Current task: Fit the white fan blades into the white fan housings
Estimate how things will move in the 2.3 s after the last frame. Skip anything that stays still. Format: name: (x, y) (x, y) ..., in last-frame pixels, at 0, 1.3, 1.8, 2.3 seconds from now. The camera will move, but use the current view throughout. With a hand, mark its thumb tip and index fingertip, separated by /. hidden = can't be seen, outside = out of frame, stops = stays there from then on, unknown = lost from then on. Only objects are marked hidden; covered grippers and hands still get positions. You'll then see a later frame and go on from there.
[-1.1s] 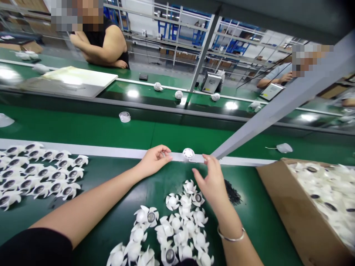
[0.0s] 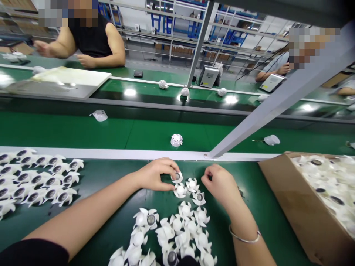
white fan housing: (271, 140) (271, 140) (224, 157) (190, 169)
left hand: (175, 189)/(176, 179) (173, 185)/(178, 174) (172, 185)/(178, 173) (174, 170)/(176, 159)
right hand: (207, 176)/(206, 180) (235, 161)/(233, 157) unknown

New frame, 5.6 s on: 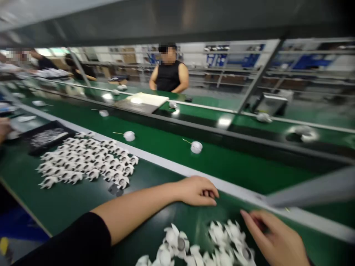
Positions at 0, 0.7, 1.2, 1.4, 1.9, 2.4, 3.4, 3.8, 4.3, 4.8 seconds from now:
white fan blade: (245, 253) (245, 253) (245, 253) (245, 253) (245, 253) (245, 253) (239, 229) (237, 216) (237, 211) (240, 211)
left hand: (216, 206)/(218, 199) (218, 207)/(219, 201) (226, 229)/(238, 214) (225, 255)/(246, 240) (218, 216)/(216, 215) (219, 213)/(218, 214) (227, 235)/(244, 237) (230, 215)/(240, 222) (230, 211)/(237, 215) (230, 212)/(238, 211)
right hand: (245, 218)/(253, 229) (289, 241)/(290, 244) outside outside (267, 256)/(306, 245) (263, 258)/(293, 241) (263, 259)/(289, 241) (267, 261)/(292, 245) (266, 257)/(290, 241) outside

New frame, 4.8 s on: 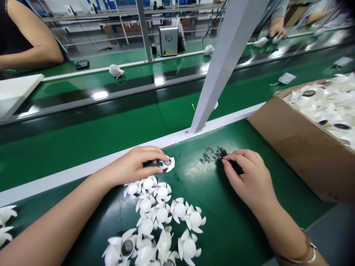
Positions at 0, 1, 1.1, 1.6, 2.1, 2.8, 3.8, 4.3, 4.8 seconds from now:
white fan blade: (168, 163) (159, 176) (159, 176) (159, 178) (161, 177) (161, 167) hidden hidden hidden
white fan housing: (215, 106) (215, 106) (215, 106) (215, 106) (215, 106) (178, 150) (156, 184) (21, 157) (21, 157)
white fan blade: (149, 183) (149, 183) (149, 183) (149, 183) (149, 183) (149, 183) (149, 183) (147, 182) (161, 159)
left hand: (163, 170)/(170, 163) (149, 169)/(156, 175) (149, 172)/(157, 174) (159, 181)/(165, 174) (158, 180)/(167, 172) (155, 158)/(158, 148) (156, 155)/(151, 154) (141, 201)/(152, 187) (155, 165)/(157, 168)
right hand: (225, 161)/(224, 160) (218, 163)/(219, 167) (208, 164)/(209, 169) (170, 172)/(171, 176) (176, 163)/(168, 158) (176, 153)/(174, 139) (171, 180)/(168, 179) (209, 145)/(209, 148) (210, 148)/(208, 153)

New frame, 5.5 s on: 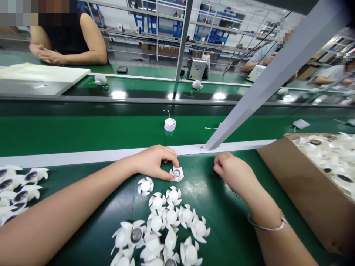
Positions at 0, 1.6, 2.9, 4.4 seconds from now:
white fan blade: (177, 174) (170, 179) hidden hidden
white fan housing: (248, 126) (248, 126) (167, 169) (120, 136)
white fan blade: (145, 186) (145, 186) (145, 186) (179, 169)
left hand: (174, 183)/(179, 170) (169, 184)/(174, 175) (171, 170)/(174, 159) (179, 172)/(181, 175)

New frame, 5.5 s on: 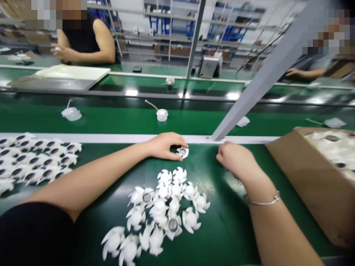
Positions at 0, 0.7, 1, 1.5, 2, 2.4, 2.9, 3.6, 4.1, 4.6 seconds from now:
white fan housing: (243, 121) (243, 121) (243, 121) (243, 121) (220, 131) (188, 144) (175, 142) (189, 144) (108, 97) (108, 97)
white fan blade: (179, 175) (179, 175) (179, 175) (179, 175) (179, 175) (179, 175) (179, 175) (179, 175) (181, 172) (190, 156)
left hand: (183, 160)/(190, 148) (180, 158)/(193, 146) (181, 158)/(192, 146) (181, 161)/(189, 147) (178, 161)/(185, 148) (183, 146)/(184, 140) (185, 145)/(184, 145) (186, 150)/(177, 149) (179, 173)/(187, 172) (182, 158)/(186, 162)
right hand: (223, 153)/(223, 157) (189, 155)/(190, 158) (189, 155)/(188, 156) (194, 153)/(191, 154) (200, 121)/(200, 116) (195, 149)/(196, 144) (187, 155)/(182, 151) (196, 153)/(193, 146) (221, 156)/(222, 162) (219, 160)/(225, 167)

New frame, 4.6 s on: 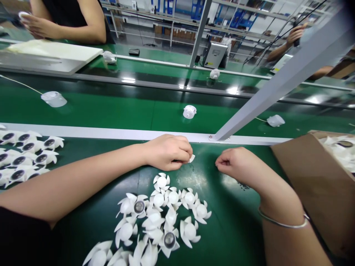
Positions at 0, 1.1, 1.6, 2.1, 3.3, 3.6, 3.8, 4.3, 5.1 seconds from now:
white fan housing: (276, 120) (276, 120) (273, 117) (271, 114) (190, 165) hidden hidden hidden hidden
left hand: (182, 162)/(186, 167) (185, 169)/(193, 155) (184, 170)/(191, 156) (181, 170)/(192, 154) (187, 153)/(185, 142) (175, 118)/(169, 114) (178, 124)/(173, 118) (180, 132)/(176, 123) (180, 131)/(174, 121)
right hand: (222, 164)/(229, 172) (193, 162)/(194, 166) (251, 135)/(247, 135) (259, 111)/(268, 111) (188, 165)/(185, 158) (210, 141)/(218, 109) (348, 156)/outside outside outside

